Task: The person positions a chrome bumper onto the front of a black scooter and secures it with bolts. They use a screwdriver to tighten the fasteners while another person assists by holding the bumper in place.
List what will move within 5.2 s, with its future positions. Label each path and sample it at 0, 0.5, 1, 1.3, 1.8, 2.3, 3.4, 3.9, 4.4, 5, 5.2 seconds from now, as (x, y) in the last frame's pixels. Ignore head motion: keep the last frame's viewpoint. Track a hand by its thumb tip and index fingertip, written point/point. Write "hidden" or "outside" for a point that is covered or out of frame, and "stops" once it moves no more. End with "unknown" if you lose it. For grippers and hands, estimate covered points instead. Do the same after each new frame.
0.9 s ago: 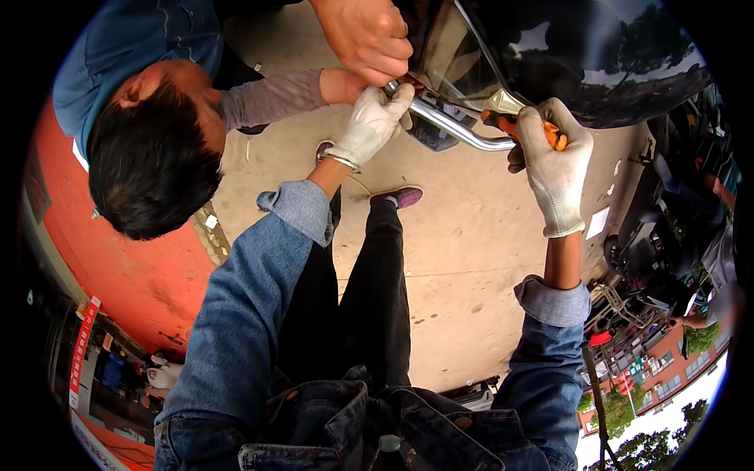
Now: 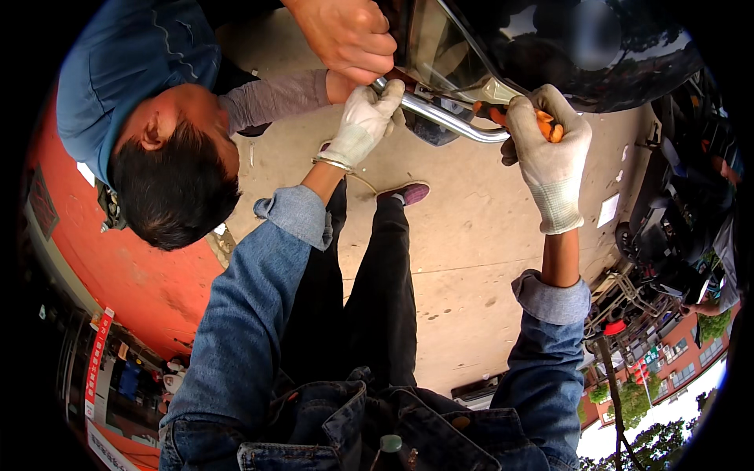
left hand: (405, 77)/(396, 110) (407, 78)/(398, 108) (406, 77)/(399, 109) (406, 81)/(401, 107) (408, 77)/(400, 114) (408, 79)/(400, 114) (408, 84)/(401, 107) (411, 79)/(399, 114) (409, 79)/(399, 108) (420, 101)/(413, 112) (416, 101)/(412, 111)

